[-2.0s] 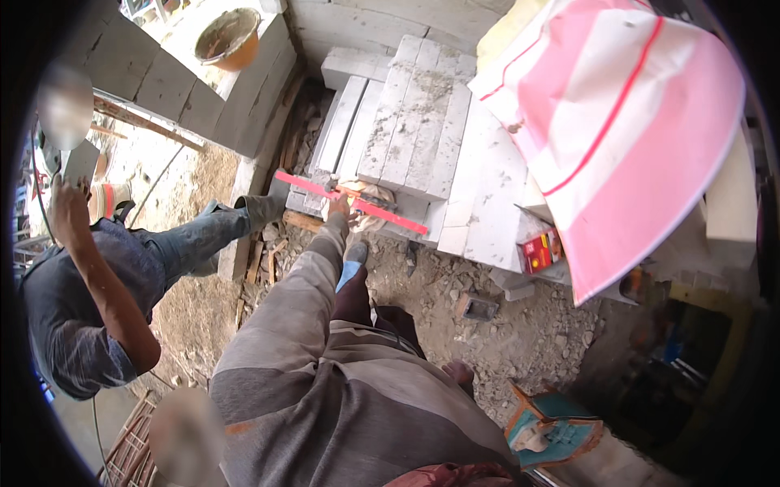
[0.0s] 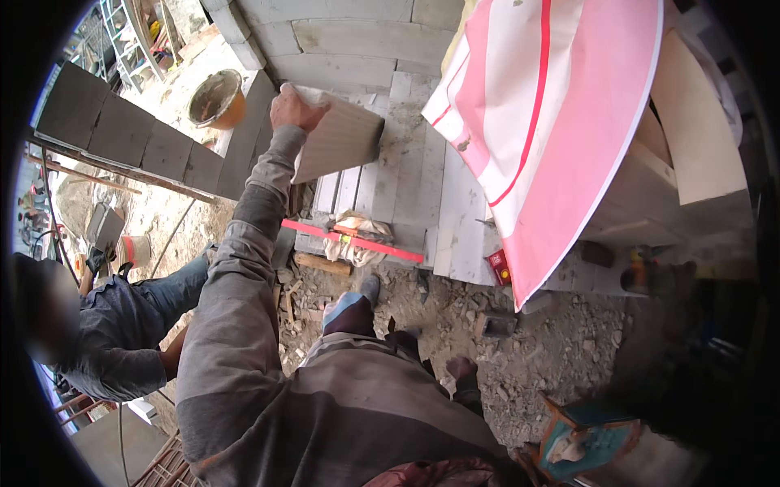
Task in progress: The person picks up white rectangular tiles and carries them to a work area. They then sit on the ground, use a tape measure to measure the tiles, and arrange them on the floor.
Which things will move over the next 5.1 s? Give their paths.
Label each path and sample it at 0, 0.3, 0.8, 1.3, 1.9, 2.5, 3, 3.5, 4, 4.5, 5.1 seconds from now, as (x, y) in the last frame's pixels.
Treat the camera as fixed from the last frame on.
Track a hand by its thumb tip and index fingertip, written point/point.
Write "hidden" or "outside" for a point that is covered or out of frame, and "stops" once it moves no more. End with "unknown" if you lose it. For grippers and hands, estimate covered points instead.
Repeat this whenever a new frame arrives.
white rectangular block: (331, 131) (341, 141) (337, 128) (286, 227) (430, 370) (451, 358) (435, 357) (434, 347) (449, 348) (449, 350) (439, 350)
left hand: (325, 106)/(292, 85) (333, 136)/(301, 104) (330, 112)/(302, 79) (267, 225)/(270, 128) (411, 382)/(449, 344) (437, 368)/(458, 345) (453, 337)/(452, 335) (360, 272)/(352, 271) (349, 210)/(337, 189) (354, 194)/(339, 172) (362, 195)/(344, 171)
right hand: (458, 353)/(462, 360) (457, 361)/(455, 363) (463, 339)/(460, 337) (443, 376)/(439, 376) (447, 392)/(443, 391) (420, 396)/(415, 391) (453, 360)/(451, 369) (440, 343)/(458, 366) (444, 343)/(460, 371) (442, 348)/(457, 376) (439, 356)/(452, 382)

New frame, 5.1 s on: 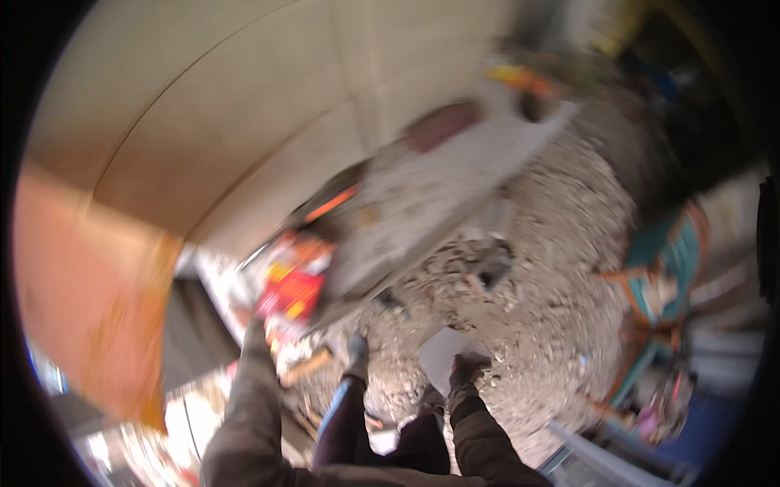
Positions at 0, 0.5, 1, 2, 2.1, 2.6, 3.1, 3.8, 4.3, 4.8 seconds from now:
white rectangular block: (450, 358) (453, 359) (447, 358) (509, 384) (514, 392) (532, 426) (540, 454) (519, 477) outside outside
white rectangular block: hidden (193, 299) (147, 309) (248, 476) (281, 482) (428, 413) (543, 347) (614, 373) (593, 445) outside
left hand: (259, 298)/(228, 294) (171, 306)/(148, 280) (145, 291)/(103, 282) (194, 482)/(126, 420) (234, 483)/(173, 442) (405, 441)/(388, 396) (525, 351)/(549, 308) (617, 366)/(633, 356) (604, 433)/(615, 433) outside
right hand: (458, 358)/(494, 367) (466, 352)/(499, 361) (452, 356)/(486, 355) (519, 387)/(551, 385) (519, 395)/(550, 392) (533, 429)/(553, 433) (530, 463)/(538, 478) (515, 479)/outside outside outside

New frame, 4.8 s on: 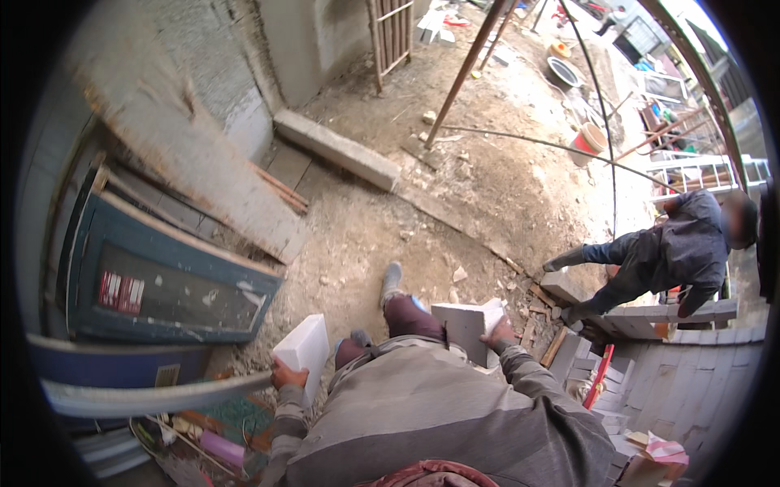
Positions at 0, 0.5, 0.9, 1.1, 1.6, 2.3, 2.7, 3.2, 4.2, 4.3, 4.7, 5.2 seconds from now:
white rectangular block: (466, 329) (458, 219) (436, 139) (422, 99) (405, 66) (424, 35) (445, 36) (468, 35) (477, 7) (479, 8) (493, 19) (528, 46)
white rectangular block: (303, 353) (299, 274) (305, 220) (303, 185) (307, 105) (355, 42) (359, 59) (384, 45) (428, 23) (429, 20) (440, 5) outside
left hand: (304, 373)/(268, 356) (291, 293)/(254, 275) (302, 235)/(271, 220) (297, 204)/(268, 188) (299, 114)/(268, 102) (346, 47)/(328, 29) (353, 60)/(334, 50) (385, 43)/(363, 33) (429, 21)/(413, 14) (429, 18)/(415, 10) outside outside
right hand: (480, 339)/(508, 316) (472, 248)/(489, 231) (458, 171)/(471, 151) (445, 130)/(454, 111) (418, 81)/(427, 67) (429, 59)/(441, 55) (452, 60)/(464, 57) (477, 55)/(487, 53) (481, 24)/(492, 25) (484, 23)/(497, 25) (501, 31)/(517, 37) (539, 53)/(552, 61)

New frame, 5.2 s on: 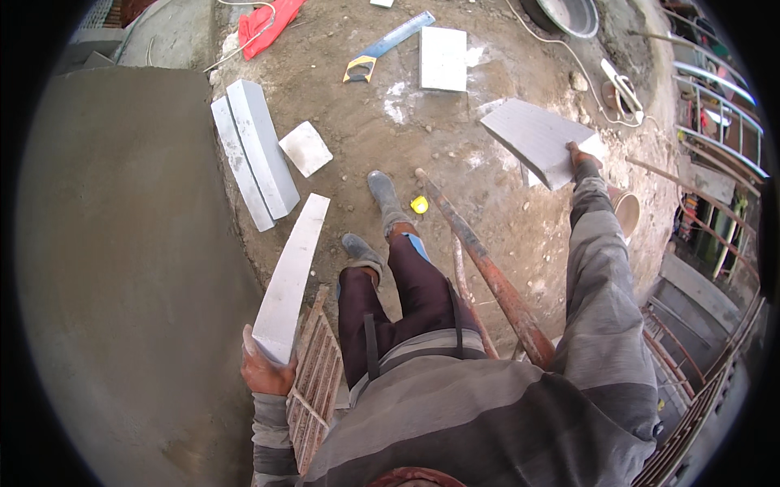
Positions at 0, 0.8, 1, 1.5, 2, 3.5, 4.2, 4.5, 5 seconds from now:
white rectangular block: (539, 141) (476, 143) (466, 143) (393, 137) stops
white rectangular block: (291, 278) (306, 205) (308, 206) (294, 224) (306, 180) (389, 135) (461, 139) stops
left hand: (288, 354)/(243, 326) (271, 296)/(236, 250) (275, 299)/(239, 250) (297, 272)/(234, 231) (304, 222)/(262, 176) (330, 119)/(326, 117) (420, 125)/(404, 117) (301, 171)/(277, 168) (278, 162)/(251, 169)
right hand: (564, 143)/(593, 165) (453, 149)/(445, 156) (432, 148)/(423, 145) (343, 189)/(332, 199) (331, 182)/(313, 196) (434, 147)/(421, 147) (469, 155)/(465, 169) (422, 148)/(434, 148) (352, 220)/(357, 214)

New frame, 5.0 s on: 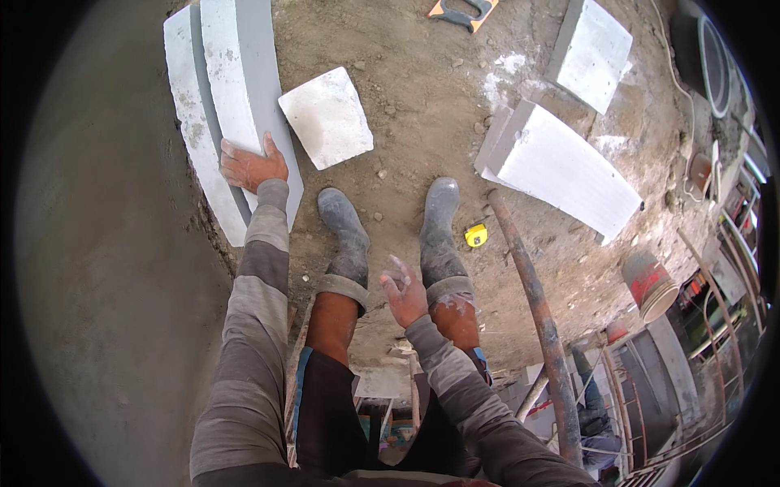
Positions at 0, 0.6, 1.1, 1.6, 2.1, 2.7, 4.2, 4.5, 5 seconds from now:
white block with stained edge: (250, 103) (248, 111) (379, 124) (581, 187) (527, 143) (563, 169) (626, 200) stops
white block with stained edge: (199, 128) (199, 128) (199, 128) (199, 128) (199, 128) (199, 128) (218, 148) (254, 177) (539, 216)
left hand: (267, 136)/(217, 147) (243, 123)/(193, 118) (258, 213)/(212, 122) (525, 189)/(548, 140) (524, 122)/(531, 84) (425, 81)/(384, 37) (215, 172)/(172, 158) (230, 263)/(178, 206) (496, 217)/(522, 154)
right hand: (384, 277)/(392, 260) (368, 271)/(374, 255) (382, 236)/(382, 226) (392, 227)/(395, 223) (443, 226)/(445, 214) (549, 136)/(573, 128) (450, 207)/(471, 188) (351, 215)/(352, 205) (504, 242)/(480, 201)

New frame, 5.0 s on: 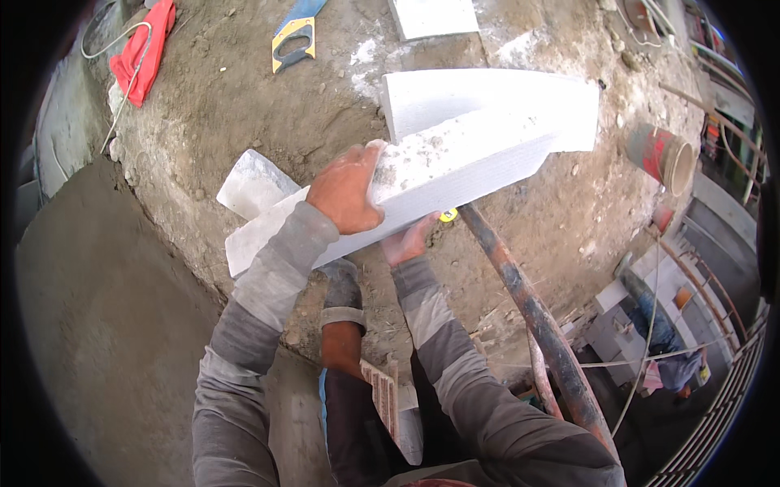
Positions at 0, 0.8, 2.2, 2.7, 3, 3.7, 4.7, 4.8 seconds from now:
white block with stained edge: (402, 185) (420, 157) (536, 126) (536, 126) (536, 126) (482, 143) (503, 129) (513, 133)
left hand: (380, 205)/(373, 139) (279, 186)/(265, 179) (148, 276)/(146, 267) (174, 101)/(193, 73) (246, 112)/(250, 92) (354, 73)/(352, 91) (403, 93)/(411, 113) (408, 94)/(417, 113)
right hand: (438, 211)/(405, 186) (458, 192)/(426, 194) (331, 251)/(334, 225) (241, 164)/(245, 155) (273, 97)/(262, 101) (382, 190)/(370, 176) (413, 161)/(406, 144) (420, 159)/(413, 142)

